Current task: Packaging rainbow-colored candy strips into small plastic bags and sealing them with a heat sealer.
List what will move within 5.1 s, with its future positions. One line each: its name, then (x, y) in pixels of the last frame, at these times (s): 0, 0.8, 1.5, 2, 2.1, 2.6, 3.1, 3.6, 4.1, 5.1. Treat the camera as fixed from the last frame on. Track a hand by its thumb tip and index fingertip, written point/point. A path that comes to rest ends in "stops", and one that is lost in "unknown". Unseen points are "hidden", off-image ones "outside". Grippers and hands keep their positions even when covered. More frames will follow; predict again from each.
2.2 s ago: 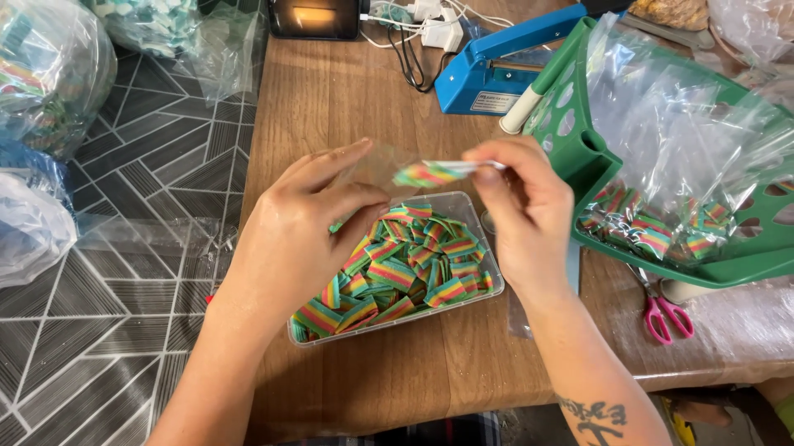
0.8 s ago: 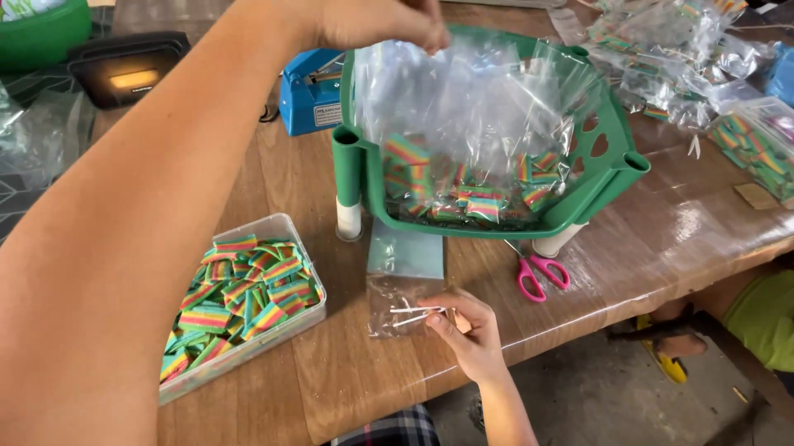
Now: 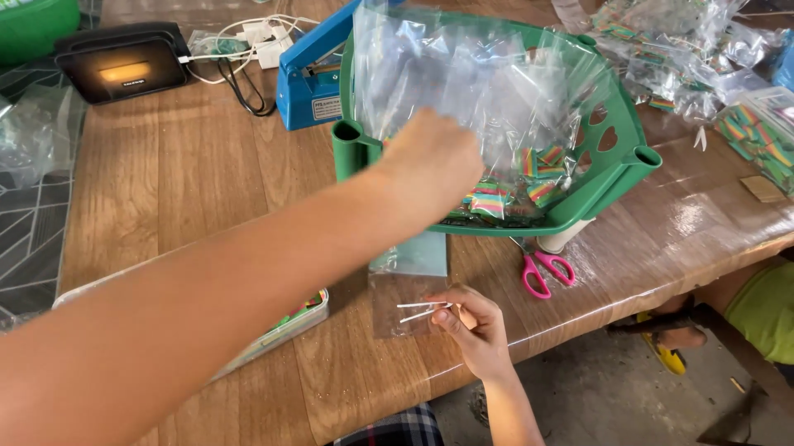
white plastic tweezers: (424, 310) (505, 265) (510, 309) (482, 391) (449, 396) (369, 253) (276, 282) (198, 296) (130, 315) (146, 225)
small clear plastic bag: (407, 297) (413, 292) (471, 324) (444, 439) (418, 439) (205, 356) (65, 222) (105, 237) (127, 222) (159, 224)
rainbow candy strip: hidden hidden hidden hidden hidden hidden hidden hidden (104, 311) (120, 239)
left hand: (432, 173)/(435, 192) (404, 351)/(395, 332) (433, 333)/(430, 336) outside outside (88, 363)/(86, 377) (48, 256)/(54, 264) (89, 274)/(86, 276) (112, 248)/(112, 255) (123, 258)/(124, 259)
right hand: (439, 311)/(427, 302) (511, 287)/(519, 291) (465, 320)/(466, 310) (451, 433)/(461, 433) (432, 445)/(430, 427) (383, 292)/(358, 278) (297, 269)/(288, 263) (232, 287)/(209, 284) (165, 309)/(148, 311) (167, 213)/(157, 213)

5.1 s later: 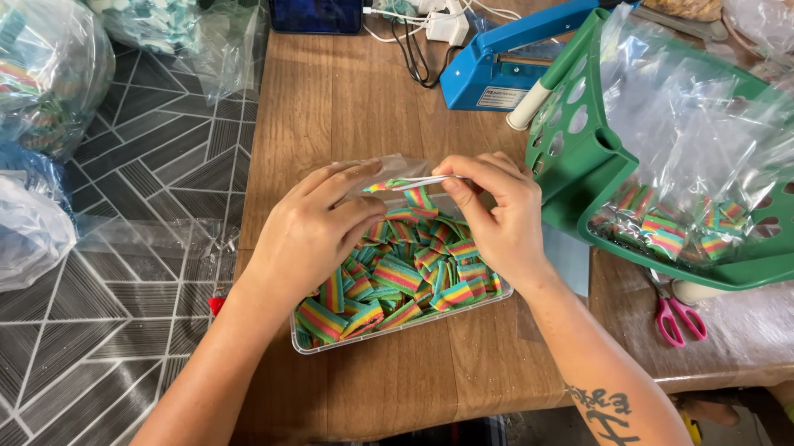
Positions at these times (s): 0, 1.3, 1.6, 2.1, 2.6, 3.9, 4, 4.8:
white plastic tweezers: (422, 181) (458, 215) (441, 215) (434, 213) (457, 174) (481, 181) (442, 172) (541, 316)
small clear plastic bag: (387, 177) (380, 174) (379, 176) (381, 178) (376, 183) (386, 181) (389, 179) (552, 137)
rainbow candy strip: (399, 188) (372, 173) (373, 174) (373, 177) (374, 190) (378, 191) (379, 192) (545, 192)
rainbow candy strip: hidden hidden hidden (408, 216) (424, 174) (436, 184) (409, 180) (592, 167)
left hand: (379, 205)/(379, 206) (370, 196)/(369, 199) (370, 196)/(371, 198) (369, 199)/(370, 200) (379, 212)/(383, 213) (373, 207)/(381, 207) (372, 207)/(381, 207) (608, 63)/(610, 52)
right hand: (447, 175)/(436, 173) (482, 216)/(479, 212) (462, 214)/(460, 212) (451, 205)/(446, 202) (471, 172)/(459, 165) (504, 181)/(496, 176) (461, 173)/(456, 166) (550, 330)/(567, 333)

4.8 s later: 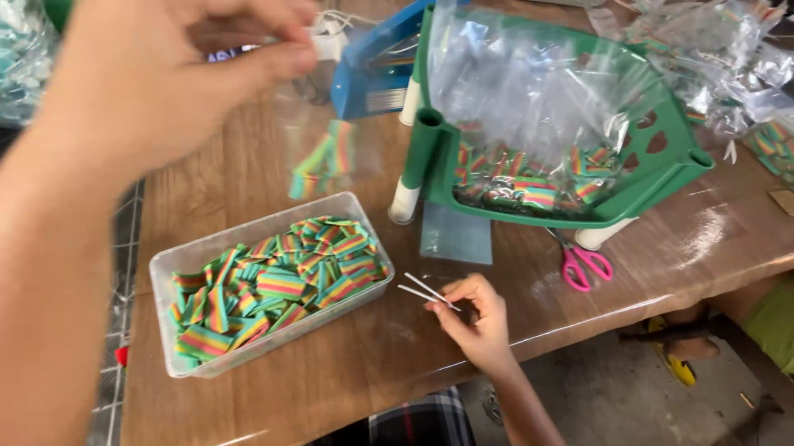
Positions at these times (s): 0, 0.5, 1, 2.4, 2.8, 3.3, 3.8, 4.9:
white plastic tweezers: (427, 292) (432, 300) (442, 285) (508, 259) (583, 285) (575, 332) (586, 388) (503, 357)
small clear plastic bag: (325, 130) (540, 112) (510, 122) hidden hidden hidden hidden hidden
small clear plastic bag: hidden hidden hidden (457, 287) (457, 287) (489, 296) (523, 373) (265, 281)
rainbow candy strip: (308, 180) (501, 168) hidden hidden hidden hidden hidden hidden
rainbow candy strip: (339, 149) (553, 152) hidden hidden hidden hidden hidden hidden
left hand: (309, 59)/(305, 51) (564, 19)/(545, 20) (464, 36)/outside unknown
right hand: (437, 303)/(452, 302) (441, 310)/(440, 300) (455, 297)/(446, 279) (511, 279)/(506, 259) (566, 295)/(575, 284) (540, 319)/(563, 315) (531, 354)/(543, 362) (453, 358)/(450, 349)

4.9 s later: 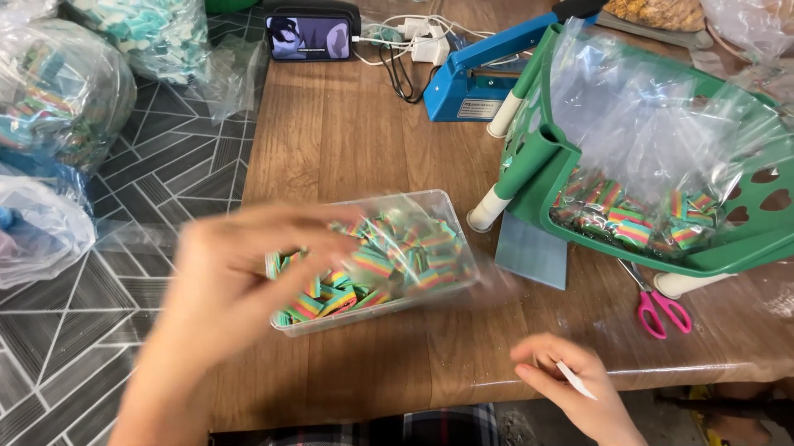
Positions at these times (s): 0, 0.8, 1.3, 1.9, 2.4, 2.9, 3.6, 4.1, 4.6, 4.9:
white plastic tweezers: (574, 379) (441, 295) (332, 255) (319, 261) (323, 252) (381, 225) (418, 187) (442, 180) (451, 183) (446, 186)
small clear plastic bag: (416, 248) (303, 178) (300, 176) (299, 178) (297, 179) (297, 179) (339, 184) (339, 172) (336, 169) (325, 180)
clump of rainbow candy strips: hidden hidden (301, 263) (301, 263) (302, 259) (350, 221) (382, 184) (412, 190) (428, 199) (415, 201)
left hand: (345, 256)/(357, 244) (301, 200)/(302, 199) (296, 210)/(299, 206) (295, 209)/(297, 207) (293, 209)/(295, 207) (294, 210)/(296, 205) (342, 229)/(342, 225) (361, 230)/(362, 234) (357, 233)/(355, 251) (353, 230)/(361, 236)
right hand: (519, 368)/(517, 359) (454, 299)/(445, 284) (355, 245)/(349, 248) (351, 242)/(336, 251) (340, 243)/(332, 239) (393, 219)/(385, 217) (428, 184)/(423, 179) (460, 164)/(450, 170) (461, 179)/(458, 175) (461, 180)/(458, 181)

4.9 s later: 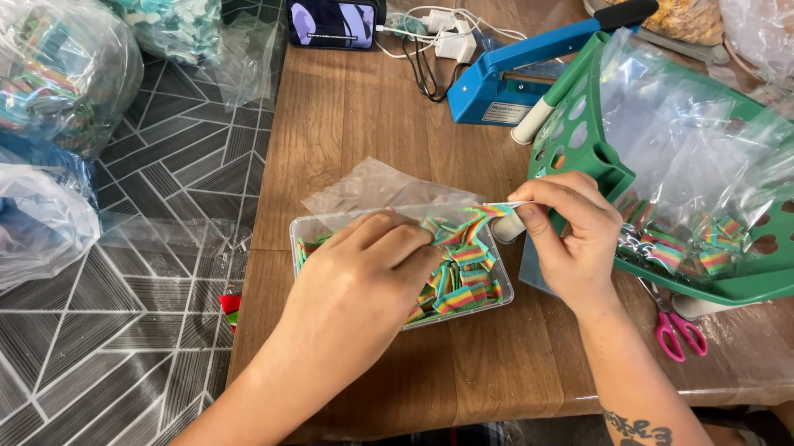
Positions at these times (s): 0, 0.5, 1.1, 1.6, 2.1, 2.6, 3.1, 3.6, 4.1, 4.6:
white plastic tweezers: (504, 204) (540, 216) (494, 217) (463, 206) (474, 261) (437, 254) (425, 283) (429, 261) (416, 291) (450, 181)
small clear plastic bag: (385, 195) (374, 190) (397, 203) (412, 207) (391, 179) (391, 180) (397, 180) stops
clump of rainbow candy strips: (475, 221) (523, 220) (470, 228) (420, 219) (395, 195) (371, 170) (369, 174) hidden hidden hidden
left hand: (411, 251)/(423, 258) (369, 250)/(386, 256) (407, 260)/(417, 266) (407, 243)/(418, 255) (383, 204)/(381, 208) (380, 206)/(379, 209) (381, 207)/(379, 213) (386, 208)/(382, 217) (392, 209)/(385, 216) (401, 219)/(395, 224)
right hand: (524, 200)/(516, 199) (544, 213)/(535, 205) (509, 211)/(500, 211) (491, 204)/(485, 199) (485, 262)/(481, 251) (445, 255)/(440, 255) (438, 281)/(428, 273) (443, 255)/(435, 261) (429, 280)/(420, 278) (470, 189)/(461, 168)

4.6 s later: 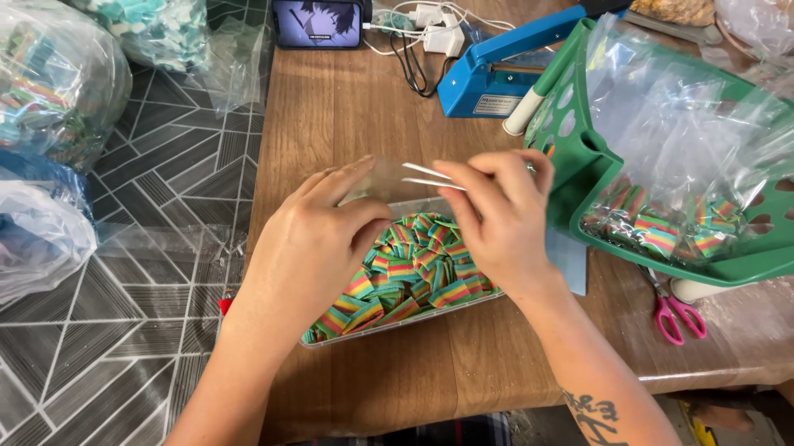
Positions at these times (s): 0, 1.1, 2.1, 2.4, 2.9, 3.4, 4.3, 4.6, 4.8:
white plastic tweezers: (433, 176) (574, 302) (570, 302) (585, 299) (632, 298) (657, 297) (667, 299) (604, 308) (588, 303)
small clear plastic bag: (378, 181) outside (703, 172) (703, 172) hidden hidden hidden hidden hidden
clump of rainbow candy strips: hidden (690, 203) (621, 199) hidden hidden hidden hidden hidden hidden
left hand: (385, 216)/(380, 222) outside (585, 171)/(570, 167) (600, 183)/(602, 190) unknown
right hand: (453, 183)/(443, 163) (580, 307)/(572, 289) (579, 308)/(567, 294) (598, 308)/(588, 292) (645, 316)/(635, 301) (666, 319)/(658, 307) (652, 312)/(651, 288) (593, 312)/(589, 296) (582, 305)/(577, 287)

